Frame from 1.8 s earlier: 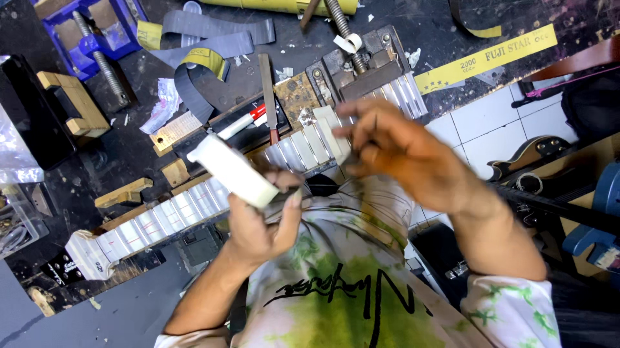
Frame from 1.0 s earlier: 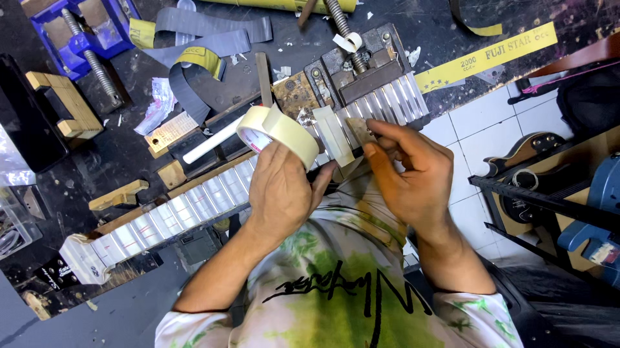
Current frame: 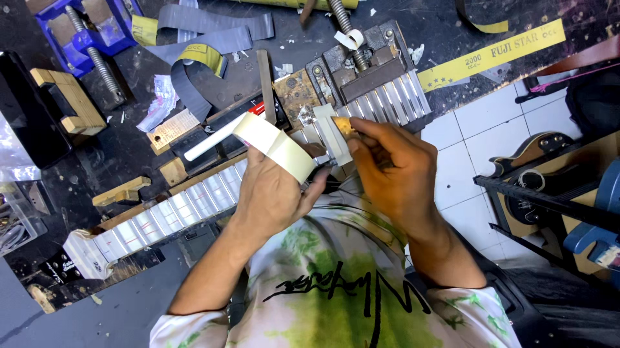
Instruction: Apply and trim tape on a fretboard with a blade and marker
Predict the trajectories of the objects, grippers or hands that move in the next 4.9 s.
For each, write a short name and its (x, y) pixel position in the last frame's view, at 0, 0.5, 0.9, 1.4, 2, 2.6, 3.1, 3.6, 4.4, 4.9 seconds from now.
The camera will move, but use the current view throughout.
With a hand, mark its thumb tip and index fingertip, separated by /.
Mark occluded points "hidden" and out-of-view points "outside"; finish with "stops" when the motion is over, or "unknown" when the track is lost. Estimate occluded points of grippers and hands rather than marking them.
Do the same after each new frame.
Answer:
roll of masking tape: (275, 146) (278, 147) (282, 147) (287, 148) (293, 147) (294, 148) (284, 93) (219, 22) (239, 86) (241, 98)
small metal blade: (343, 126) (335, 125) (339, 139) (376, 177) (359, 164) (355, 182) (364, 171) (338, 176) (353, 171) (363, 168)
strip of masking tape: (330, 134) (330, 134) (330, 134) (330, 134) (330, 134) (330, 134) (322, 135) (266, 54) (275, 77) (365, 145)
left hand: (323, 171)/(315, 153) (325, 168)/(314, 153) (324, 166)/(310, 155) (330, 167)/(315, 156) (330, 170)/(318, 164) (330, 170)/(318, 162) (320, 150)/(312, 120) (257, 52)/(238, 22) (268, 90)/(232, 115) (344, 152)/(332, 120)
right hand: (356, 140)/(352, 123) (348, 136)/(339, 125) (351, 152)/(339, 146) (357, 192)/(352, 193) (375, 172)/(365, 165) (366, 184)/(355, 185) (381, 178)/(375, 166) (351, 187)/(350, 169) (323, 173)/(330, 167) (370, 174)/(371, 161)

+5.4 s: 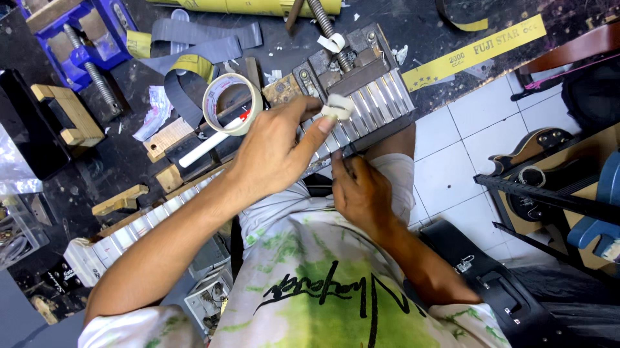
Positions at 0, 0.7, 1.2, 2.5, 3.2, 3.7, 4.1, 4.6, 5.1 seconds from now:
strip of masking tape: (337, 106) (333, 12) (314, 26) stops
white marker pen: (209, 144) (209, 144) (209, 144) (223, 133) (197, 223) (147, 238) (210, 205) (431, 101) (490, 192)
red marker cap: (244, 115) (244, 115) (244, 115) (248, 113) (164, 270) (164, 333) (187, 327) (282, 294) (340, 211)
left hand: (330, 121)/(322, 108) (321, 18)/(309, 22) (282, 33)/(292, 17) (186, 154)/(180, 144) (170, 284)/(132, 267) outside outside (263, 313)/(277, 310) (342, 225)/(338, 223)
right hand: (342, 172)/(332, 155) (355, 180)/(352, 163) (368, 180)/(362, 170) (211, 251)/(208, 242) (136, 274)/(133, 261) (96, 275)/(90, 262) (152, 230)/(158, 227) (385, 109)/(380, 112) (434, 185)/(438, 182)

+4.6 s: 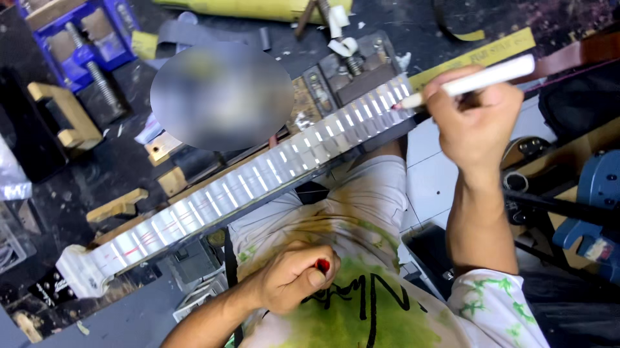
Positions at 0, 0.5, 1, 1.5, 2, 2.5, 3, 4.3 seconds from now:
white marker pen: (467, 82) (526, 166) (439, 182) (404, 175) (240, 108) (249, 100) stops
red marker cap: (323, 265) (369, 188) (370, 201) (350, 213) (195, 129) (210, 124) stops
yellow Fuji Star sandpaper strip: (475, 58) (475, 58) (475, 58) (475, 58) (475, 58) (475, 58) (483, 48) (355, 220)
slim dark fret file: hidden hidden hidden hidden hidden (265, 118) (346, 159) (354, 216)
left hand: (320, 276)/(319, 280) (379, 198)/(374, 198) (383, 207)/(375, 198) (357, 225)/(359, 224) (212, 131)/(189, 127) (260, 137)/(239, 129) (319, 180)/(312, 174) (360, 228)/(361, 218)
right hand: (431, 84)/(427, 86) (487, 153)/(489, 150) (404, 190)/(405, 175) (388, 214)/(379, 198) (406, 181)/(403, 175) (412, 191)/(407, 184) (459, 84)/(443, 50) (377, 231)/(368, 218)

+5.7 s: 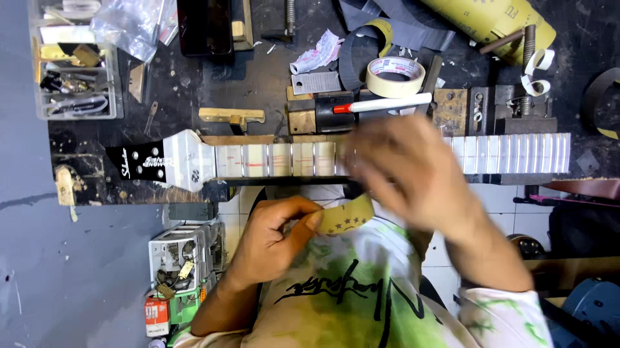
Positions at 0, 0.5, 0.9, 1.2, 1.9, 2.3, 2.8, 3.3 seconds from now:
yellow Fuji Star sandpaper strip: (347, 215) (346, 172) (381, 186) (472, 192) (554, 256) (596, 281) outside outside
slim dark fret file: hidden hidden hidden (470, 200) (502, 277) (518, 284) (600, 244) (595, 236)
left hand: (318, 214)/(322, 224) (323, 181)/(325, 194) (354, 196)/(351, 208) (419, 210)/(409, 217) (493, 282)/(495, 267) (520, 295)/(517, 273) (602, 246)/(611, 230) (609, 243)/(611, 227)
right hand: (345, 179)/(341, 156) (339, 70)/(334, 72) (356, 69)/(357, 61) (457, 201)/(460, 193) (495, 277)/(506, 272) (510, 288)/(530, 288) (600, 250)/(603, 247) (580, 241)/(598, 240)

